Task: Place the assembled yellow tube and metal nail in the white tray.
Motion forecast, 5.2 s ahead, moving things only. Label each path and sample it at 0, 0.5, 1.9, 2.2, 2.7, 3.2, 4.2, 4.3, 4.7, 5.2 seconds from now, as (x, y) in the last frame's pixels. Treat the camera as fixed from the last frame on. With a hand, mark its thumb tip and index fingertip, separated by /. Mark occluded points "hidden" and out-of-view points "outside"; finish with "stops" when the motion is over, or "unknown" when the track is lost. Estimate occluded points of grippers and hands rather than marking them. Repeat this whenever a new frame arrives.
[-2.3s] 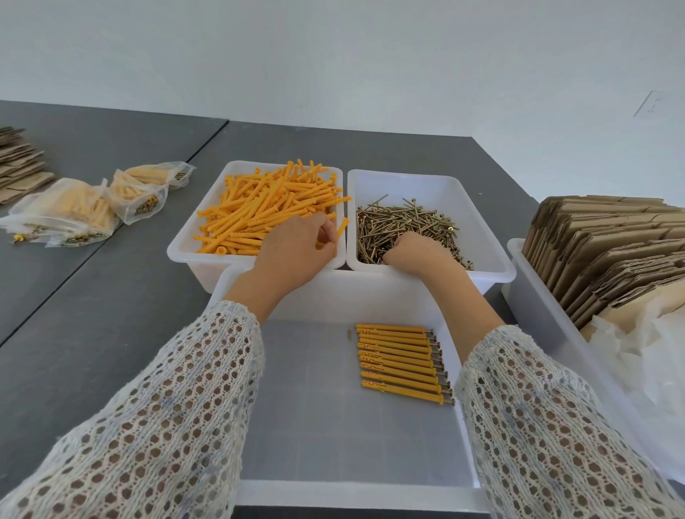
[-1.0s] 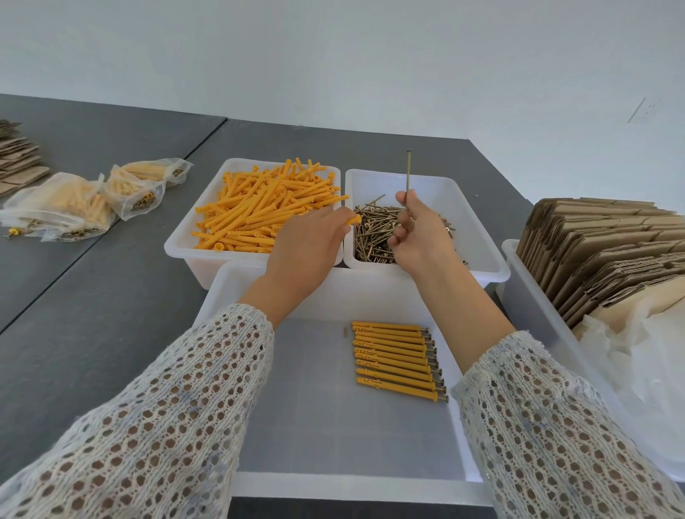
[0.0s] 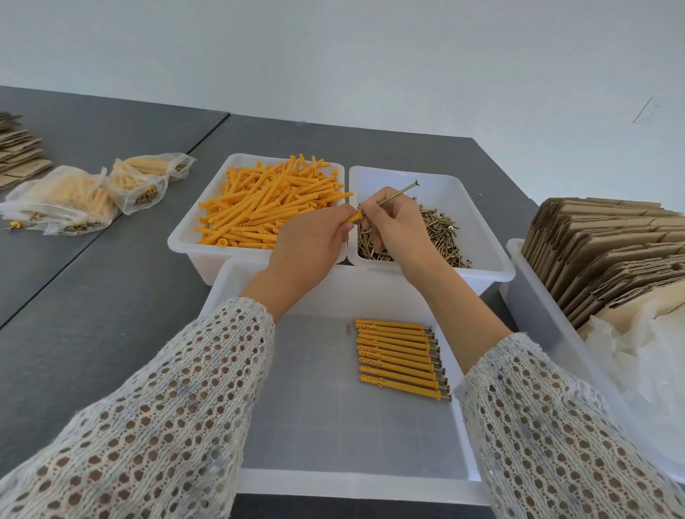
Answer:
yellow plastic tube: (352, 218) (350, 216) hidden hidden (404, 396) stops
metal nail: (392, 197) (371, 204) (448, 401) stops
yellow plastic tube: hidden hidden hidden hidden hidden hidden hidden hidden (325, 192) (354, 202)
left hand: (346, 218)/(352, 225) (350, 211)/(347, 219) (444, 404)/(424, 377) (451, 403)/(422, 373) (388, 227)/(374, 247) (322, 230)/(315, 213) (318, 207)/(320, 206) (323, 207)/(324, 206) (318, 185)/(320, 187) (332, 216)/(347, 201)
right hand: (369, 204)/(364, 212) (357, 201)/(360, 212) (424, 223)/(412, 213) (424, 224)/(411, 216) (392, 239)/(392, 243) (394, 251)/(396, 257) (411, 230)/(402, 226) (412, 224)/(403, 220) (406, 210)/(408, 196) (423, 195)/(402, 200)

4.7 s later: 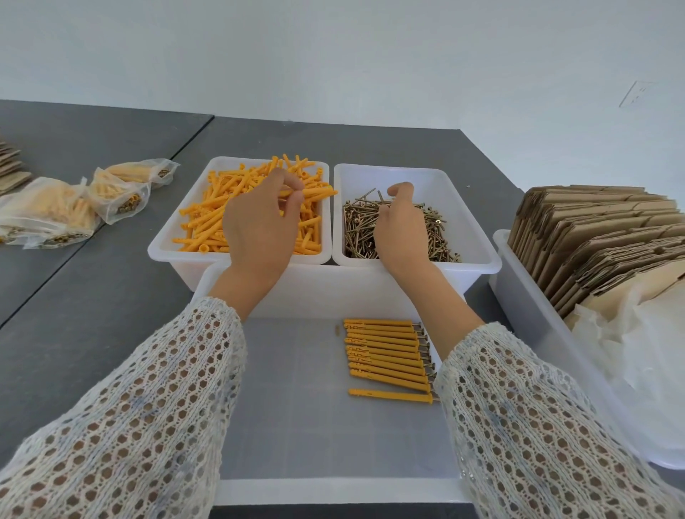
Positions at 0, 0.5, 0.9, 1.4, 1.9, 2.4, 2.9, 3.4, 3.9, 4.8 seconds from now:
yellow plastic tube: (305, 193) (336, 201) (339, 212) (333, 211) (331, 213) (351, 274) (373, 346) (401, 431) (397, 421) (390, 405)
metal nail: hidden (402, 194) (376, 196) (388, 197) (359, 199) (386, 261) (416, 332) (450, 414) (439, 402) (438, 412)
left hand: (297, 186)/(300, 187) (315, 216)/(330, 200) (324, 211)/(317, 224) (323, 210)/(311, 231) (325, 211)/(318, 223) (374, 223)/(384, 239) (420, 376)/(395, 371) (437, 406)/(409, 394) (442, 397)/(412, 382) (316, 223)/(313, 210)
right hand: (390, 206)/(392, 192) (406, 190)/(385, 197) (370, 197)/(354, 206) (403, 192)/(387, 195) (352, 195)/(339, 206) (402, 209)/(387, 206) (399, 215)/(388, 208) (398, 217)/(385, 209) (396, 218)/(383, 211) (373, 243)/(383, 251)

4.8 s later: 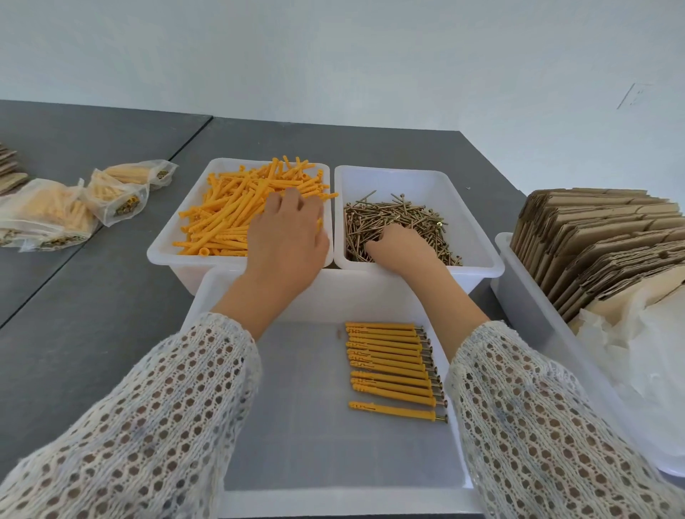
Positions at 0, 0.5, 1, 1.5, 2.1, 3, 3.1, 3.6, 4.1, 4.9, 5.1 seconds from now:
yellow plastic tube: hidden hidden (316, 239) (337, 212) (318, 231) (329, 226) (330, 223) (329, 219) (397, 271) (427, 432) (403, 443)
metal nail: hidden hidden hidden (385, 217) (386, 205) (365, 212) (369, 208) (350, 207) (419, 268) (453, 442) (451, 437)
left hand: (318, 226)/(314, 212) (314, 231)/(306, 240) (292, 237)/(317, 220) (334, 210)/(342, 200) (321, 203)/(309, 237) (328, 209)/(322, 229) (328, 211)/(323, 229) (326, 211)/(324, 231) (407, 273)/(401, 287) (438, 434)/(420, 413) (440, 440)/(419, 414)
right hand: (375, 246)/(384, 254) (377, 251)/(383, 256) (384, 223)/(386, 235) (390, 220)/(383, 210) (392, 193)/(381, 193) (390, 196)/(390, 198) (400, 194)/(398, 195) (360, 191)/(356, 203) (417, 213)/(405, 210) (407, 217)/(392, 215) (404, 218)/(391, 215)

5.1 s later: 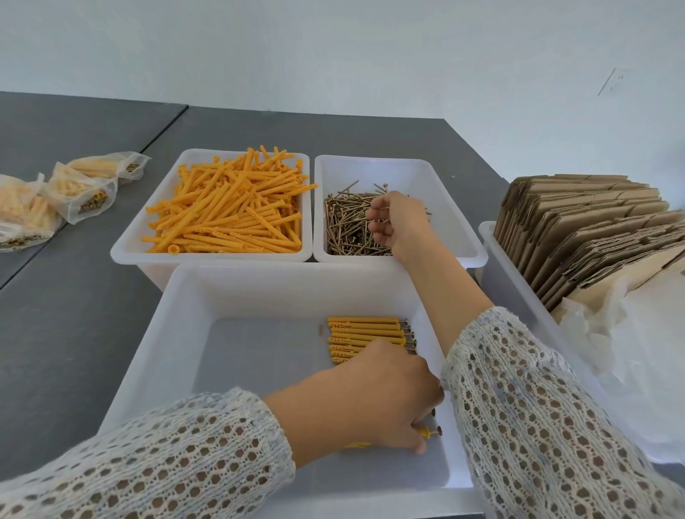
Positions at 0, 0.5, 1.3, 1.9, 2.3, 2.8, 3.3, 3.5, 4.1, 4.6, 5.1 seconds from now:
yellow plastic tube: (387, 440) (401, 416) (380, 411) stops
yellow plastic tube: hidden hidden hidden hidden hidden (306, 188) (321, 205) (321, 207) (318, 211) (318, 206) (320, 205)
metal nail: hidden hidden hidden hidden (376, 195) (380, 182) (359, 187) (363, 187) (359, 190) (358, 187) (369, 187)
left hand: (424, 436)/(403, 411) (428, 388)/(391, 375) (283, 230)/(263, 205) (283, 225)/(275, 223) (284, 214)/(277, 212) (295, 204)/(308, 177) (307, 210)/(321, 197) (310, 210)/(322, 200) (311, 210)/(319, 213) (309, 206)/(315, 215) (313, 203)/(317, 210)
right hand: (386, 209)/(372, 206) (371, 215)/(366, 225) (352, 219)/(365, 244) (343, 203)/(364, 235) (371, 183)/(367, 207) (380, 175)/(375, 179) (361, 172)/(361, 181) (366, 171)/(369, 178) (364, 171)/(365, 179) (361, 174)/(346, 181) (389, 171)/(362, 184)

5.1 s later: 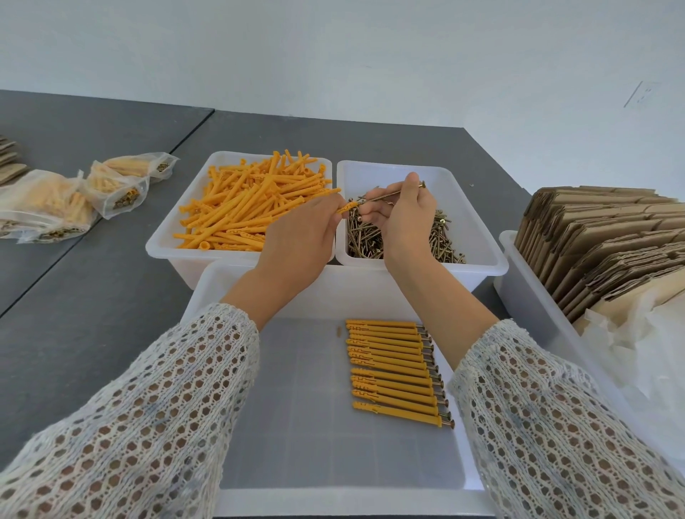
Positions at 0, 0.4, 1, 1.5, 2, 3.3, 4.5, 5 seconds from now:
yellow plastic tube: (345, 209) (344, 211) (332, 204) (341, 211) (345, 204) (428, 431) (399, 427) (399, 427)
metal nail: (393, 193) (388, 191) (360, 210) (394, 192) (374, 184) (455, 434) stops
left hand: (338, 206)/(341, 213) (334, 207)/(349, 200) (333, 185)/(336, 190) (342, 208)/(342, 210) (342, 206)/(342, 208) (429, 419)/(420, 406) (333, 224)/(333, 216) (318, 228)/(312, 239)
right hand: (413, 178)/(386, 189) (407, 174)/(380, 189) (368, 192)/(346, 212) (416, 176)/(390, 189) (370, 174)/(344, 200) (421, 217)/(407, 209) (380, 244)/(390, 245) (376, 244)/(385, 255)

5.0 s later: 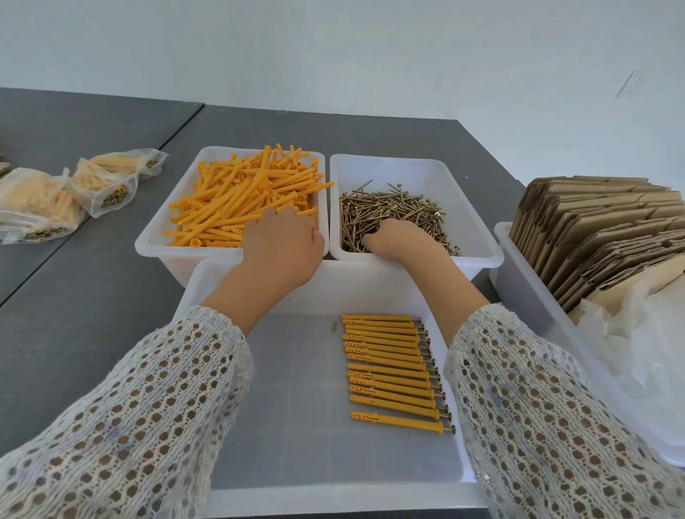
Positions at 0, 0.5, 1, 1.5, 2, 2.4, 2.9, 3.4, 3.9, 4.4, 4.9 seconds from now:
yellow plastic tube: hidden (315, 214) (346, 209) (353, 185) (349, 199) (343, 197) (343, 197) (331, 215) (389, 292) (425, 426) (429, 434)
metal nail: hidden hidden hidden (393, 186) (389, 181) (409, 175) (392, 168) (331, 161) (421, 256) (450, 425) (451, 438)
left hand: (312, 223)/(306, 234) (317, 215)/(320, 210) (353, 204)/(355, 207) (335, 200)/(331, 202) (328, 208)/(338, 207) (322, 202)/(333, 201) (325, 205)/(332, 203) (334, 194)/(339, 201) (412, 274)/(411, 292) (432, 434)/(413, 412) (444, 439)/(421, 411)
right hand: (371, 238)/(380, 249) (373, 232)/(376, 241) (346, 239)/(363, 243) (391, 194)/(374, 201) (398, 185)/(381, 172) (408, 181)/(389, 177) (387, 183)/(363, 180) (361, 185)/(351, 139) (418, 207)/(408, 198) (413, 212)/(401, 205) (414, 213)/(397, 206)

